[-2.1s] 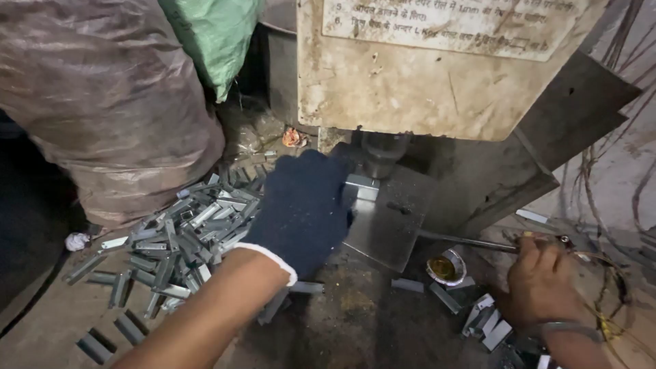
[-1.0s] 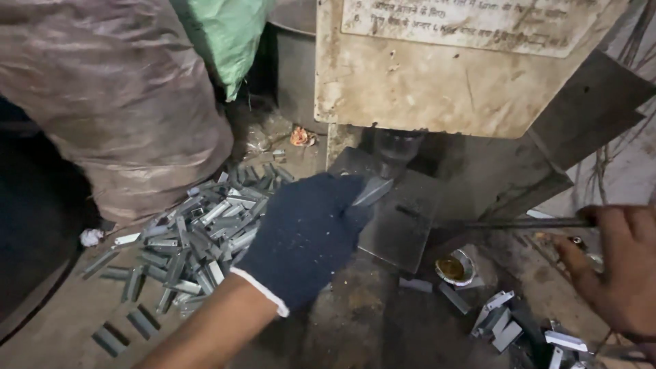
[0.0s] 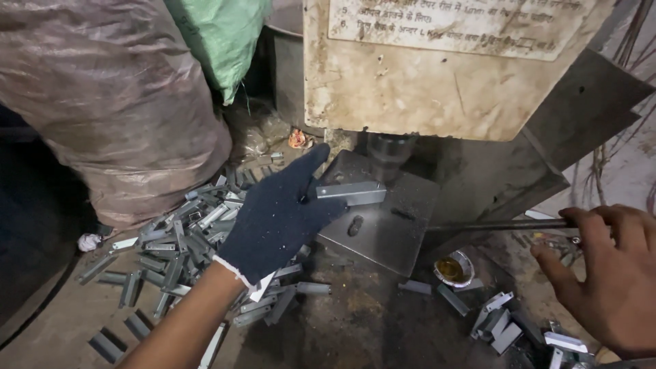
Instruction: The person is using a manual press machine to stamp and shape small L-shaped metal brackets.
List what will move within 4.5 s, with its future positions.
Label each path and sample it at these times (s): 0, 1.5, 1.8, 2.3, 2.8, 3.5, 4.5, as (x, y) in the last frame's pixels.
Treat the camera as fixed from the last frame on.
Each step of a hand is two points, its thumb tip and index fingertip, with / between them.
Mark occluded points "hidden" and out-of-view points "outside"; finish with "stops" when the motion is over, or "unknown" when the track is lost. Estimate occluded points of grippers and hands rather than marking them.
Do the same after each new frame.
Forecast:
long metal press lever: (533, 223) (501, 243) (497, 249) (471, 262) (538, 231) (539, 226) (521, 242)
small L-shaped metal bracket: (352, 193) (357, 190) (360, 190) (368, 193) (366, 201) (354, 196) (356, 199)
left hand: (341, 209)/(320, 147) (352, 204)/(343, 160) (357, 200)/(345, 183) (364, 206)/(358, 187) (384, 208)/(379, 196) (351, 206)/(339, 186) (351, 215)/(341, 196)
right hand: (544, 245)/(572, 215) (522, 281)/(542, 242) (499, 293)/(539, 247) (472, 303)/(487, 270) (562, 258)/(578, 231) (553, 252)/(568, 214) (543, 276)/(571, 240)

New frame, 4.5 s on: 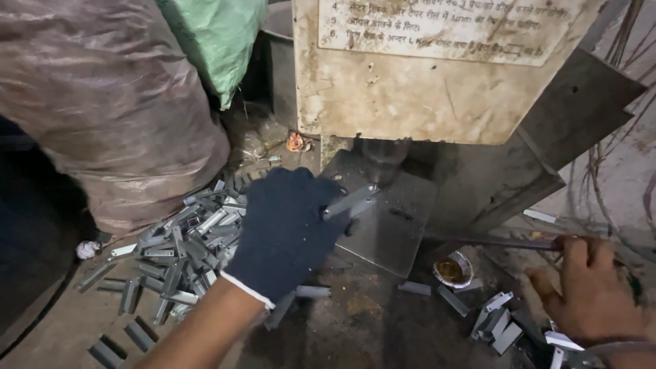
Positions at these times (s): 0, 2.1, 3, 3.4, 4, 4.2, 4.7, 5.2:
long metal press lever: (518, 243) (540, 219) (540, 219) (540, 219) (540, 219) (540, 219) (502, 248) (477, 259)
small L-shaped metal bracket: (351, 203) (353, 188) hidden hidden hidden hidden hidden hidden
small L-shaped metal bracket: hidden hidden hidden hidden (355, 207) (357, 206) (353, 192) (355, 187)
left hand: (346, 220)/(336, 200) (340, 185)/(334, 164) (262, 279)/(265, 288) (276, 295)/(280, 288) (347, 213)/(335, 204) (349, 218)/(339, 202) (335, 189)/(335, 169) (341, 183)/(335, 167)
right hand: (541, 277)/(567, 240) (580, 274)/(614, 247) unknown

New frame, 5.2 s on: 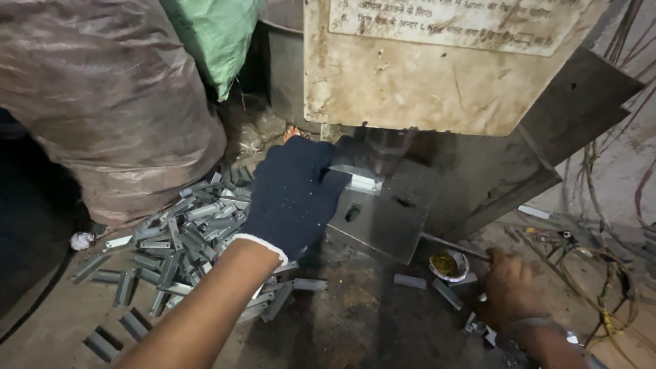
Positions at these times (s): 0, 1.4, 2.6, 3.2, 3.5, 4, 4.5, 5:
long metal press lever: (474, 253) (534, 213) (521, 235) (485, 247) (474, 254) (461, 258) (501, 244) (534, 212)
small L-shaped metal bracket: (357, 179) (361, 189) (360, 192) (356, 182) (360, 182) (357, 178) (354, 182) (349, 189)
left hand: (343, 176)/(337, 159) (349, 206)/(357, 179) (345, 208)/(344, 188) (342, 181)/(341, 161) (345, 186)/(340, 161) (347, 179)/(338, 158) (347, 192)/(337, 162) (344, 204)/(315, 142)
right hand: (470, 298)/(494, 257) (526, 241)/(556, 207) (529, 266)/(559, 227) (488, 291)/(521, 254) (469, 294)/(495, 256) (454, 307)/(478, 260) (512, 281)/(538, 251) (525, 239)/(564, 204)

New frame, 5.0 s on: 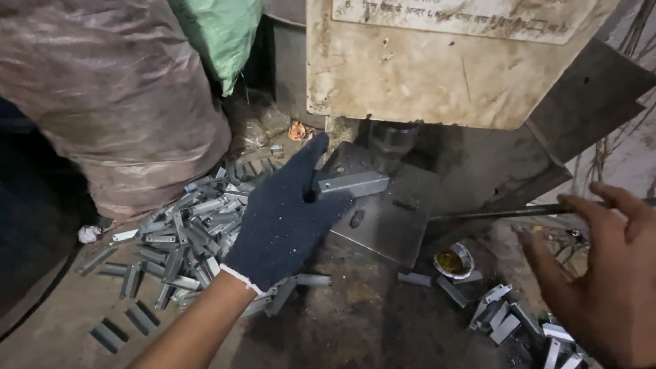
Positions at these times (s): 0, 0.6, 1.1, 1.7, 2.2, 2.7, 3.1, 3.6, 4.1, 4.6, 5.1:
long metal press lever: (543, 210) (545, 208) (532, 225) (508, 240) (483, 251) (512, 239) (539, 213) (548, 215) (547, 214) (548, 214) (505, 240)
small L-shaped metal bracket: (354, 186) (337, 170) (362, 184) (368, 178) (372, 186) (367, 181) (358, 177) (367, 197) (374, 215) (372, 199) (375, 191)
left hand: (349, 201)/(319, 138) (352, 182)/(320, 125) (376, 193)/(360, 138) (366, 187)/(367, 145) (366, 196)/(360, 183) (363, 192)/(359, 166) (357, 187)/(360, 158) (363, 211)/(357, 193) (352, 227)/(346, 228) (364, 220)/(353, 203) (369, 201)/(356, 191)
right hand: (533, 238)/(575, 203) (551, 236)/(595, 202) (537, 256)/(575, 216) (503, 277)/(547, 232) (468, 290)/(499, 254) (527, 269)/(542, 248) (568, 233)/(593, 203) (546, 241)/(572, 207) (538, 248)/(564, 203) (536, 250)/(563, 204) (499, 287)/(536, 238)

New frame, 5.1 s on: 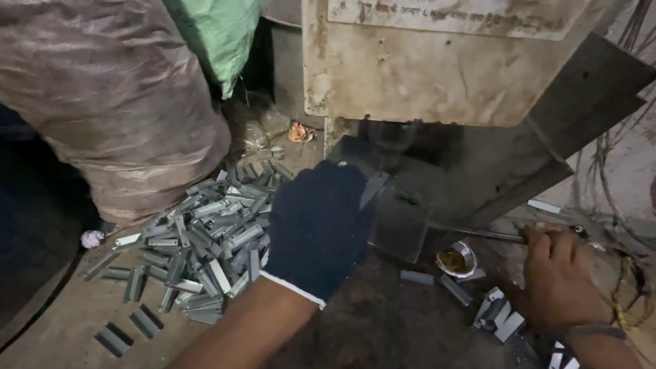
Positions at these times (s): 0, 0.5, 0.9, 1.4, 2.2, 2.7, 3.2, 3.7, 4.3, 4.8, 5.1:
long metal press lever: (504, 236) (482, 241) (466, 249) (543, 209) (546, 205) (546, 205) (546, 205) (546, 205) (546, 205) (535, 208) (538, 210)
small L-shaped metal bracket: (371, 190) (361, 175) (360, 172) (358, 178) (269, 202) hidden hidden hidden hidden hidden hidden
small L-shaped metal bracket: hidden hidden hidden hidden hidden hidden hidden (441, 260) (371, 210) (358, 184) (357, 189)
left hand: (365, 200)/(352, 189) (341, 169)/(337, 158) (348, 170)/(342, 150) (348, 179)/(341, 156) (272, 232)/(277, 236) (278, 275)/(283, 285) (358, 328)/(362, 320) (431, 248)/(429, 240) (370, 221)/(385, 204) (351, 195)/(346, 170) (352, 202)/(343, 184)
right hand: (499, 283)/(535, 234) (470, 285)/(505, 241) (457, 292)/(479, 252) (560, 234)/(579, 208) (613, 345)/(614, 327) unknown

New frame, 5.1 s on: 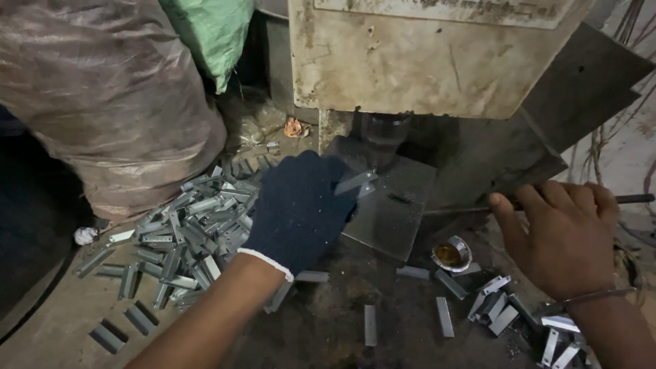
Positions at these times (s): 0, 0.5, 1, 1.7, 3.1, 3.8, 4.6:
long metal press lever: (538, 205) (519, 218) (489, 228) (465, 242) (524, 206) (529, 203) (542, 207)
small L-shaped metal bracket: (356, 184) (361, 181) (361, 175) (361, 168) (361, 173) (388, 167) (360, 173)
left hand: (351, 197)/(341, 179) (351, 200)/(345, 172) (348, 170)/(348, 153) (347, 162)/(348, 149) (335, 174)/(340, 160) (330, 160)/(327, 152) (334, 158)/(328, 152)
right hand: (499, 208)/(524, 203) (497, 221)/(510, 218) (482, 233)/(496, 229) (464, 237)/(467, 248) (503, 222)/(535, 209) (505, 215)/(541, 213) (497, 222)/(526, 211)

